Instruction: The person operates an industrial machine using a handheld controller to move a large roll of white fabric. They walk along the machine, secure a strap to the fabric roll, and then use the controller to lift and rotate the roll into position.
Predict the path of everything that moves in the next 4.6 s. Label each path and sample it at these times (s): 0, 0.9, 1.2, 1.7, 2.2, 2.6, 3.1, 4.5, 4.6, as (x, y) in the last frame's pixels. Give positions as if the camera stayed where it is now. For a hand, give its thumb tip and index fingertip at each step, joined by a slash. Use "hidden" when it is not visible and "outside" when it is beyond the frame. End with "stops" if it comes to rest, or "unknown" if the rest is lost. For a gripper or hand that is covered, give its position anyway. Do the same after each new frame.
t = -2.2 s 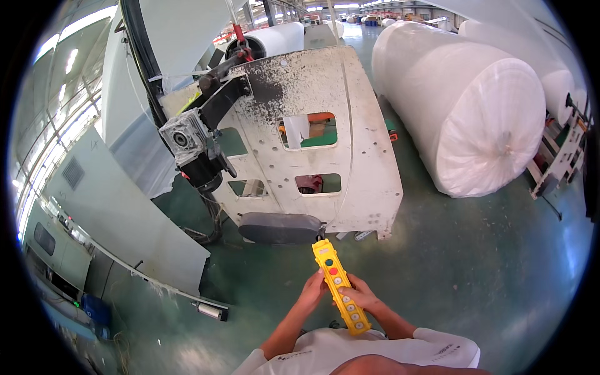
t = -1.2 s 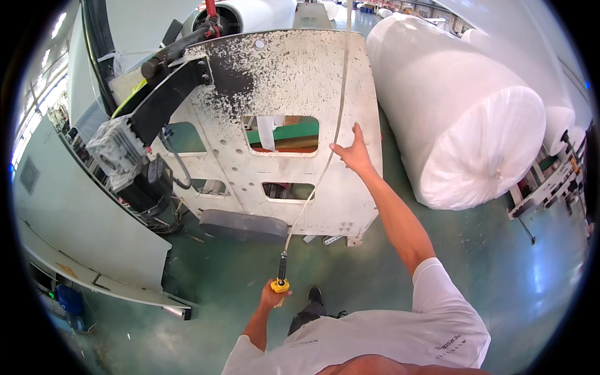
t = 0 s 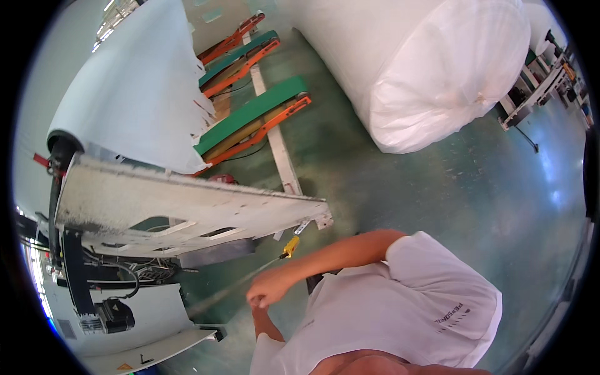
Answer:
left hand: (262, 283)/(259, 276) (311, 176)/(310, 177) (288, 96)/(290, 100) (291, 77)/(291, 80) (274, 33)/(274, 35) (272, 40)/(271, 42) (259, 23)/(260, 24) outside/(224, 2) outside
right hand: (265, 306)/(255, 303) (354, 74)/(353, 72) (344, 57)/(345, 55) (317, 20)/(318, 21) outside outside outside outside outside

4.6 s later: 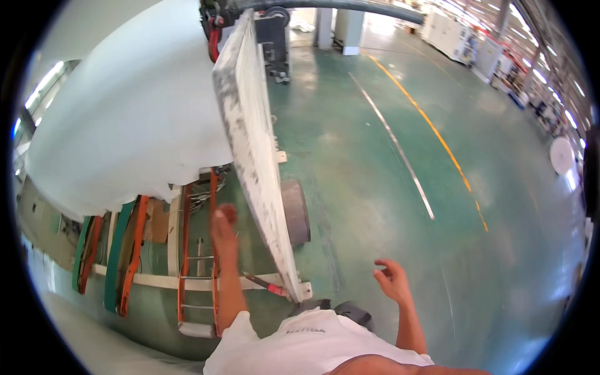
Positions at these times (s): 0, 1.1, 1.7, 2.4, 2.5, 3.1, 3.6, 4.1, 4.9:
red lifting hook with green strap: (215, 42) (215, 42) (204, 24) (210, 19) (212, 16) outside (220, 3) outside outside
left hand: (216, 216)/(226, 209) (210, 29)/(190, 34) (209, 32)/(196, 41) (222, 25)/(200, 33) (219, 22)/(196, 23) outside outside outside outside
right hand: (375, 272)/(376, 263) (330, 144)/(326, 144) (314, 130)/(309, 131) (317, 131)/(312, 132) (316, 131)/(311, 132) (311, 125)/(307, 126) (314, 124)/(310, 125) (321, 126)/(317, 127) (329, 134)/(323, 135)

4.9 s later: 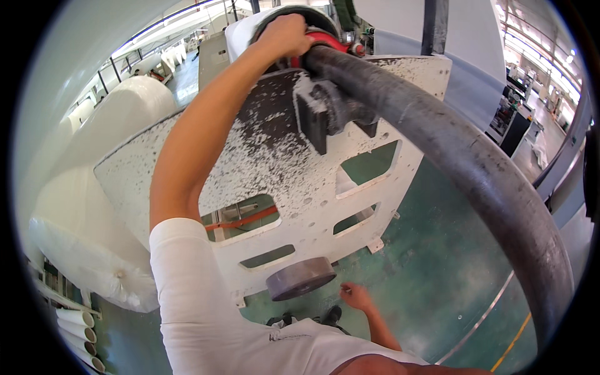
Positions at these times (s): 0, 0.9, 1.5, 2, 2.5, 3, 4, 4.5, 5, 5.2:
left hand: (307, 39)/(298, 34) outside (139, 300)/(142, 302) (129, 207)/(131, 207) (137, 168)/(138, 169) (147, 139)/(149, 140) (180, 91)/(181, 92) (195, 68)/(195, 67) (205, 58)/(205, 56) (205, 60)/(205, 59)
right hand: (340, 292)/(342, 285) (238, 328)/(245, 329) (180, 289)/(186, 290) (168, 228)/(175, 230) (175, 182)/(180, 182) (177, 137)/(179, 138) (196, 99)/(197, 100) (199, 79)/(201, 80) (221, 51)/(224, 51) (231, 42)/(234, 42)

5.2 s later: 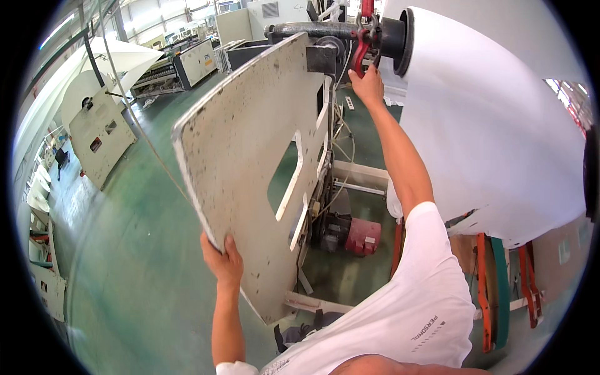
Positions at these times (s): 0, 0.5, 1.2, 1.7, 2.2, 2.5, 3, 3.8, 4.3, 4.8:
yellow pendant controller: hidden hidden hidden hidden (238, 277) (238, 277) (181, 258) (139, 182) (148, 204) (185, 243)
red lifting hook with red strap: (360, 53) (349, 49) (360, 34) (358, 36) (355, 29) (353, 24) stops
left hand: (227, 236)/(212, 225) (233, 247)/(218, 241) (239, 253)/(220, 240) (241, 254)/(222, 242) (222, 287)/(210, 266) (186, 304)/(183, 298) (181, 255)/(178, 243) (92, 126)/(93, 128) (124, 130)/(125, 131) (152, 186)/(155, 187)
right hand: (351, 72)/(367, 70) (354, 38)/(361, 45) (358, 17)/(365, 16) (362, 18)/(366, 17) (317, 174)/(323, 158) (194, 231)/(210, 216) (162, 211)/(165, 220) (139, 192)/(145, 179) (131, 192)/(136, 187) (158, 220)/(166, 220)

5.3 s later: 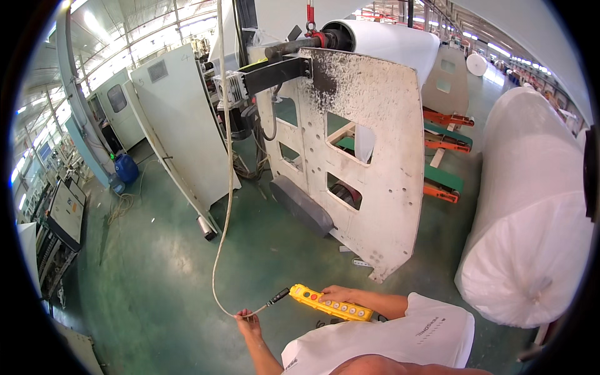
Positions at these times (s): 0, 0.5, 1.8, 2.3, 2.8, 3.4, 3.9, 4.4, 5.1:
red lifting hook with red strap: (317, 38) (317, 38) (317, 38) (330, 34) (331, 30) (324, 25) (321, 15) (317, 17) hidden
white fabric roll on steel shaft: (389, 41) (389, 41) (389, 41) (397, 46) (398, 43) (397, 41) (399, 37) (396, 39) (455, 88)
left hand: (233, 315)/(240, 312) (241, 318)/(248, 314) (245, 313)/(252, 309) (244, 313)/(251, 309) (245, 313)/(252, 309) (246, 314)/(252, 310) (268, 305)/(280, 306) (301, 291)/(313, 291) (319, 305)/(337, 304)
right hand: (319, 300)/(319, 300) (324, 300)/(324, 298) (330, 296)/(329, 295) (330, 296)/(330, 296) (331, 297)/(330, 295) (332, 298)/(331, 294) (330, 300)/(329, 294) (317, 311)/(314, 294) (342, 358)/(342, 334)

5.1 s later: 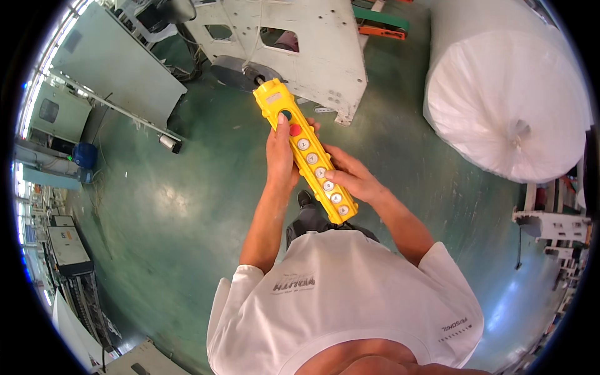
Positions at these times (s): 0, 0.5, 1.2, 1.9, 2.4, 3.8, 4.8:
yellow pendant controller: (306, 152) (386, 233) (388, 255) (371, 253) (366, 258) stops
left hand: (282, 121)/(303, 120) (380, 208)/(383, 203) (381, 223)/(388, 217) (359, 226)/(368, 223) (353, 232)/(363, 230) (356, 234)/(362, 230) (358, 235)/(363, 231)
right hand: (330, 177)/(321, 152) (391, 244)/(387, 232) (399, 283)/(396, 249) (378, 274)/(379, 249) (374, 277)/(374, 253) stops

